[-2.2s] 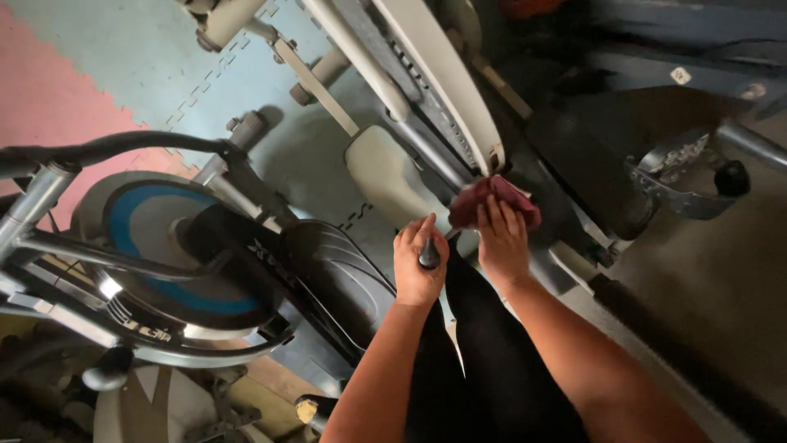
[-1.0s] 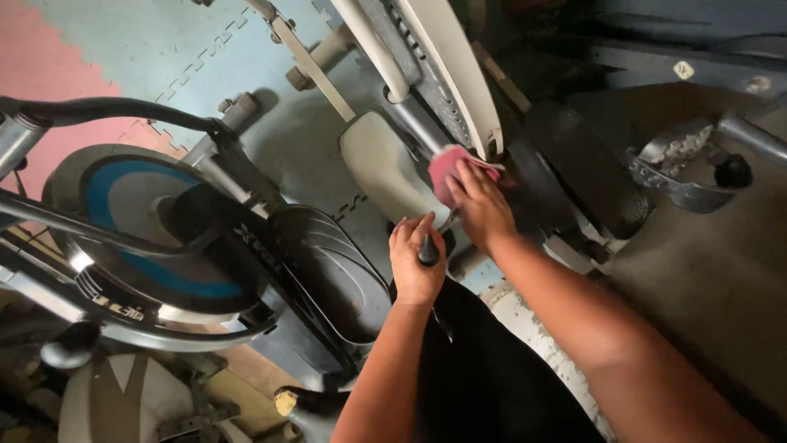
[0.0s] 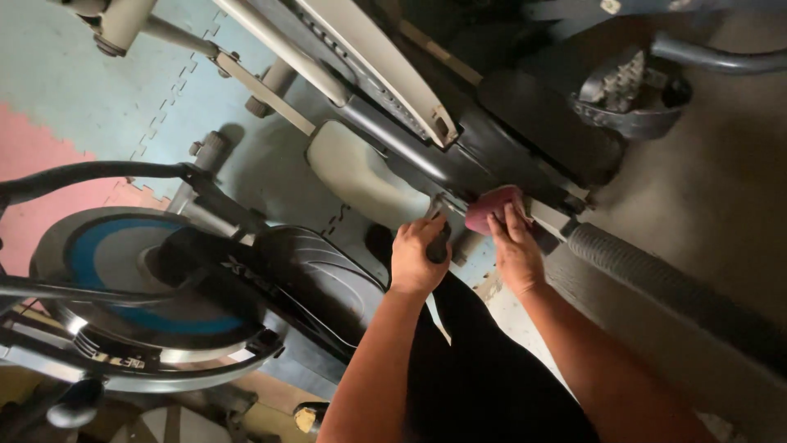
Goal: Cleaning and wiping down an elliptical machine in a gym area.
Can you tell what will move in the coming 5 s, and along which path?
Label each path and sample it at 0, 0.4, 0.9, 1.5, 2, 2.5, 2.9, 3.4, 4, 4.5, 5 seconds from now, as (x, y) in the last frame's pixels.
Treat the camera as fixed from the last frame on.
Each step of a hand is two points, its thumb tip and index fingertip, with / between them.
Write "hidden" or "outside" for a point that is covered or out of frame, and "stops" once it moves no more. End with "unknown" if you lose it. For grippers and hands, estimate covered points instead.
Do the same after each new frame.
maroon cleaning cloth: (494, 208) (451, 160) (486, 146) (446, 98) (403, 69) (521, 162) (489, 193) (564, 208) (472, 194) (356, 48) outside
orange spray bottle with black nozzle: (437, 244) (444, 261) (452, 231) (451, 175) (431, 151) (461, 180) (479, 218) (493, 222) (447, 204) (363, 163) (374, 181)
left hand: (447, 247)/(444, 218) (453, 261)/(452, 233) (466, 214)/(459, 196) (468, 158)/(452, 137) (455, 137)/(449, 120) (487, 173)/(484, 159) (501, 214)/(498, 198) (500, 222)/(510, 182) (463, 198)/(465, 162) (375, 154)/(368, 124) (379, 164)/(368, 137)
right hand: (499, 240)/(492, 213) (439, 187)/(443, 152) (465, 162)/(479, 134) (452, 108)/(458, 82) (407, 83)/(419, 48) (496, 168)/(527, 155) (478, 231)/(477, 207) (535, 209)/(555, 195) (459, 225)/(477, 190) (370, 98)/(365, 45) (325, 48)/outside

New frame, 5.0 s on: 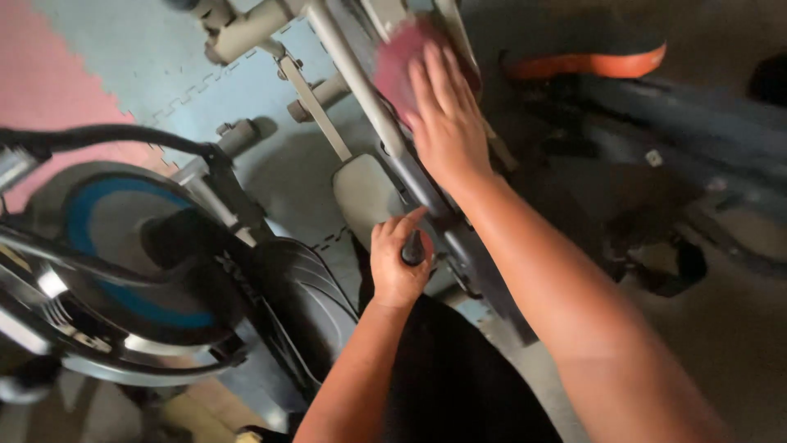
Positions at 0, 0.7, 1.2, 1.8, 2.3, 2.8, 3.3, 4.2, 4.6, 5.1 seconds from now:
maroon cleaning cloth: (416, 68) (405, 65) (401, 125) (336, 54) (481, 128) (411, 55) (487, 40) outside outside (467, 67)
orange spray bottle with black nozzle: (413, 249) (414, 252) (391, 240) (379, 254) (398, 223) (417, 166) (423, 156) (435, 144) stops
left hand: (422, 234)/(421, 207) (424, 241)/(424, 215) (401, 229)/(399, 203) (387, 238)/(383, 218) (409, 193)/(407, 177) (427, 159)/(399, 81) (446, 131)/(428, 48) (451, 128)/(431, 49) (446, 136)/(427, 53) (457, 130)/(426, 54)
right hand: (411, 115)/(416, 63) (412, 105)/(416, 49) (416, 155)/(408, 132) (359, 101)/(328, 64) (471, 173)/(472, 131) (414, 102)/(398, 52) (481, 86)/(513, 29) (420, 8)/outside outside (456, 76)/(460, 60)

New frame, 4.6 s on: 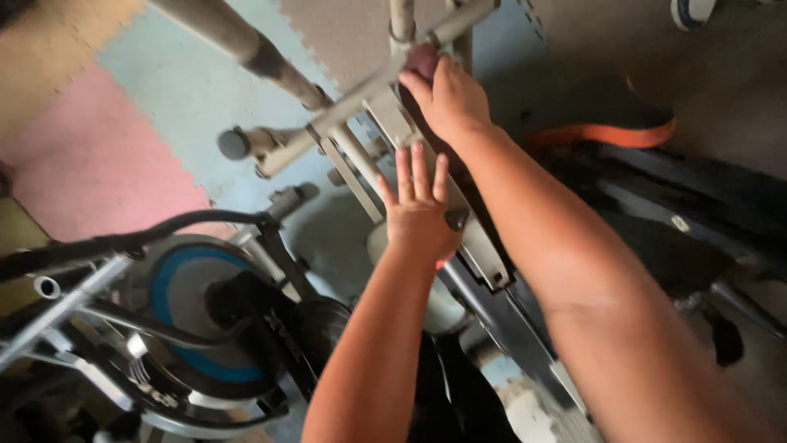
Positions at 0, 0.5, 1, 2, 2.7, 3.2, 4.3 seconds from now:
maroon cleaning cloth: (422, 63) (478, 154) (454, 117) (451, 120) (353, 111) (373, 112) (459, 22)
left hand: (458, 223)/(437, 155) (467, 219)/(436, 156) (466, 215)/(436, 155) (465, 215)/(437, 156) (456, 238)/(443, 169) (450, 244)/(442, 176) (469, 223)/(441, 162)
right hand: (403, 73)/(435, 66) (468, 164)/(472, 148) (442, 122)/(459, 121) (455, 72)/(445, 97) (370, 124)/(380, 114) (378, 138)/(372, 128) (484, 44)/(471, 16)

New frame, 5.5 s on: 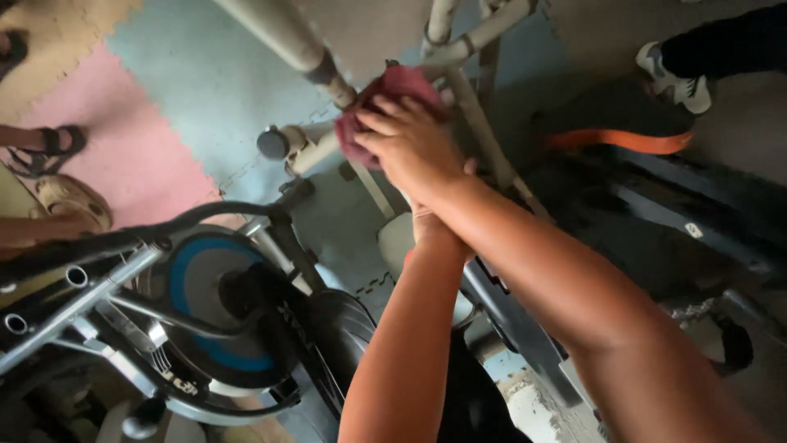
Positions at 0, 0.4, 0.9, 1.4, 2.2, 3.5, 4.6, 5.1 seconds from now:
maroon cleaning cloth: (384, 108) (381, 98) (370, 179) (434, 250) (464, 278) (415, 203) (439, 245) (477, 278)
orange spray bottle with black nozzle: (409, 258) (412, 257) (435, 309) (458, 359) (449, 372) (436, 318) (433, 356) (456, 385)
left hand: (481, 225)/(470, 173) (488, 208)/(476, 157) (478, 251)/(475, 196) (469, 348)/(444, 313) (461, 362)/(444, 339) (445, 308)/(430, 295) (444, 349)/(429, 333) (472, 381)/(454, 356)
right hand: (380, 151)/(362, 133) (376, 129)/(376, 129) (389, 180)/(375, 187) (452, 260)/(439, 247) (484, 302)/(465, 282) (427, 218)/(419, 197) (460, 269)/(451, 242) (492, 306)/(483, 281)

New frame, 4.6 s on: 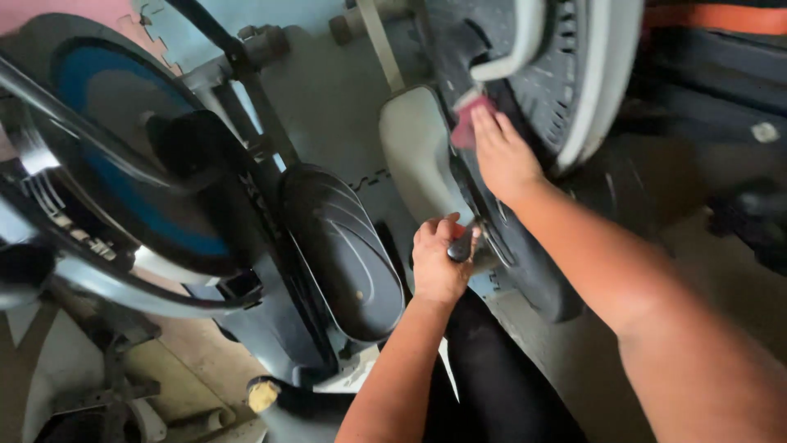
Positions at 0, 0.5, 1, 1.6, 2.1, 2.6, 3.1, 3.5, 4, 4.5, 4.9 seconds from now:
maroon cleaning cloth: (471, 121) (514, 163) (541, 239) hidden hidden (703, 133) outside outside outside outside outside
orange spray bottle with black nozzle: (460, 244) (492, 274) (529, 317) outside outside outside (424, 49) outside outside outside outside
left hand: (477, 234)/(457, 216) (516, 269)/(494, 241) (562, 317)/(541, 279) outside outside unknown
right hand: (490, 153)/(486, 118) (523, 200)/(520, 167) (539, 260)/(548, 242) (669, 301)/(604, 284) (722, 226)/(649, 210) outside/(716, 69) outside outside outside outside outside

